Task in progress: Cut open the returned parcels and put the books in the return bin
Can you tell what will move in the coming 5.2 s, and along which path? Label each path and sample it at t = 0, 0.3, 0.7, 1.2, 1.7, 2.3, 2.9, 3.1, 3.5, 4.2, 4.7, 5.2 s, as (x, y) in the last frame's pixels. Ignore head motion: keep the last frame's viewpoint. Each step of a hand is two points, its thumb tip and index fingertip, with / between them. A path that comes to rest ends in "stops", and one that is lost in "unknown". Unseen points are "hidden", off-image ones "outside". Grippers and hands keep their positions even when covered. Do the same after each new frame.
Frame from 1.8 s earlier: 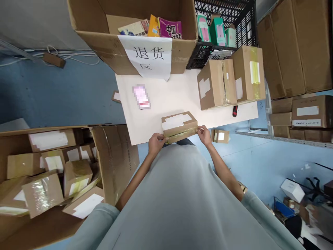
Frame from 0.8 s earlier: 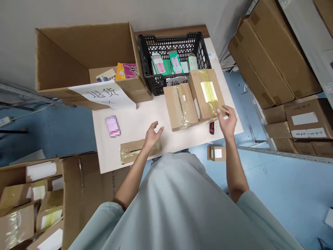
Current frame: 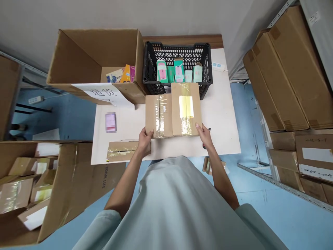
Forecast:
small narrow cardboard parcel: (124, 151) (124, 151) (131, 150) (132, 151) (118, 154) (128, 152) (129, 152) (131, 151) (135, 152) (141, 151) (141, 151) (138, 150)
red and black utility knife: (208, 136) (208, 136) (207, 138) (216, 144) (109, 154) (116, 154) (118, 154) (133, 152) (151, 151) (161, 150) (163, 149) (169, 150)
left hand: (153, 129)/(151, 127) (150, 129)/(145, 125) (124, 148)/(120, 145) (113, 151)/(112, 146) (112, 157)/(116, 148) (114, 157)/(118, 147) (114, 157)/(118, 147) (114, 157)/(118, 148) (116, 156)/(120, 147) (122, 155)/(125, 147) (123, 153)/(124, 147) (152, 161)/(151, 141)

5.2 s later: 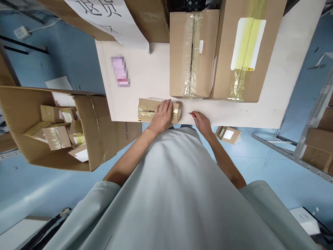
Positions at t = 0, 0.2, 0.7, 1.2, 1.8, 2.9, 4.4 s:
small narrow cardboard parcel: (158, 110) (156, 111) (146, 114) (137, 113) (138, 117) (139, 118) (143, 113)
red and black utility knife: (194, 115) (194, 118) (169, 119) (155, 120) (135, 127) (136, 126) (136, 125)
left hand: (174, 124)/(174, 101) (170, 124)/(172, 99) (144, 130)/(132, 96) (127, 107)/(131, 102) (130, 110)/(134, 107) (133, 111)/(135, 108) (133, 103)/(136, 101)
right hand: (194, 116)/(191, 113) (194, 118)/(191, 114) (165, 121)/(167, 112) (151, 123)/(155, 117) (130, 131)/(139, 120) (132, 134)/(144, 123) (133, 135)/(141, 125)

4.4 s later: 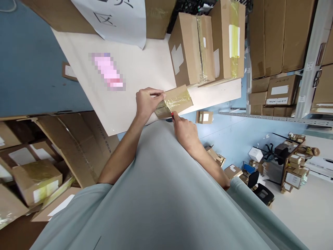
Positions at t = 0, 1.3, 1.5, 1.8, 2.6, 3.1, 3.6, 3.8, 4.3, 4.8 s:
small narrow cardboard parcel: (175, 101) (175, 100) (175, 100) (176, 102) (182, 100) (177, 99) stops
red and black utility knife: (173, 114) (171, 108) (170, 109) (171, 111) (203, 104) (196, 100) (191, 100) (192, 101) (194, 104) (195, 109)
left hand: (164, 94)/(164, 93) (165, 95)/(164, 93) (165, 95)/(165, 94) (165, 95)/(166, 94) (186, 112)/(188, 95) (186, 111)/(181, 94) (189, 109)/(182, 94) (190, 109)/(184, 94) (189, 109)/(188, 94) (187, 110)/(184, 94)
right hand: (176, 122)/(174, 114) (173, 113)/(172, 106) (173, 113)/(172, 107) (175, 118)/(173, 110) (203, 106)/(199, 102) (199, 103)/(192, 98) (195, 102)/(188, 97) (195, 105)/(190, 97) (197, 110)/(194, 101) (198, 113)/(194, 105)

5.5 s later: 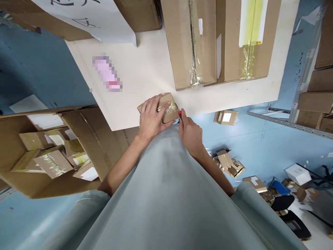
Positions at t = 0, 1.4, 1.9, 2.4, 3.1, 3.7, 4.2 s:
small narrow cardboard parcel: (163, 108) (163, 108) (155, 104) (143, 110) (144, 112) (137, 115) (137, 115)
red and black utility knife: (180, 115) (177, 108) (189, 112) (181, 108) (164, 109) (137, 116) (134, 116)
left hand: (174, 120)/(170, 104) (177, 118)/(168, 103) (164, 116)/(146, 95) (138, 125)/(119, 100) (139, 131)/(125, 100) (136, 126)/(126, 102) (135, 126)/(125, 101)
right hand: (181, 122)/(182, 108) (184, 120)/(178, 104) (190, 116)/(186, 105) (181, 113)/(179, 102) (164, 115)/(165, 105) (141, 117)/(137, 112) (140, 116)/(136, 114)

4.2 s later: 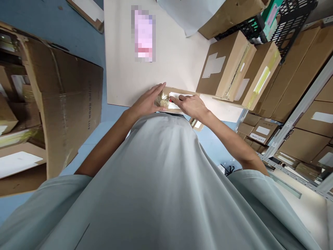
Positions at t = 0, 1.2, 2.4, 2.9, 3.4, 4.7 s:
small narrow cardboard parcel: (175, 101) (183, 100) (207, 100) (199, 101) (190, 103) (189, 102)
red and black utility knife: (172, 100) (205, 104) (224, 112) (211, 112) (187, 113) (178, 113)
left hand: (169, 110)/(166, 82) (176, 108)/(166, 84) (203, 116)/(206, 84) (192, 117)/(191, 85) (183, 91)/(179, 91) (183, 93)/(180, 90)
right hand: (182, 103)/(171, 98) (212, 108)/(203, 103) (217, 115)/(212, 104) (206, 115)/(202, 104) (186, 117)/(183, 105) (180, 126)/(179, 113)

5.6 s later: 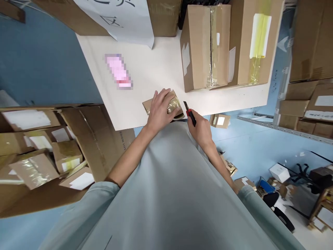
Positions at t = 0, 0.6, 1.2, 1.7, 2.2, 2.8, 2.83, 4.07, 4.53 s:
small narrow cardboard parcel: (166, 106) (169, 106) (170, 108) (172, 112) (172, 111) (166, 109) (165, 108) (152, 109) (149, 108)
red and black utility knife: (190, 113) (189, 109) (184, 108) (199, 109) (200, 101) (206, 107) stops
white and yellow-green packet: hidden hidden hidden (178, 119) (178, 114) (172, 109) (172, 109) (145, 95) (143, 93)
left hand: (181, 108)/(178, 94) (180, 110)/(173, 96) (179, 112)/(175, 99) (176, 110)/(172, 96) (178, 122)/(161, 94) (167, 113)/(153, 89) (166, 113)/(152, 89) (121, 111)/(122, 111) (125, 104)/(116, 96)
right hand: (190, 117)/(185, 115) (186, 113)/(180, 113) (186, 119)/(181, 115) (198, 114)/(195, 107) (203, 107)/(200, 100) (186, 114)/(179, 111) (186, 114)/(179, 111) (183, 83)/(181, 81) (168, 90)/(168, 82)

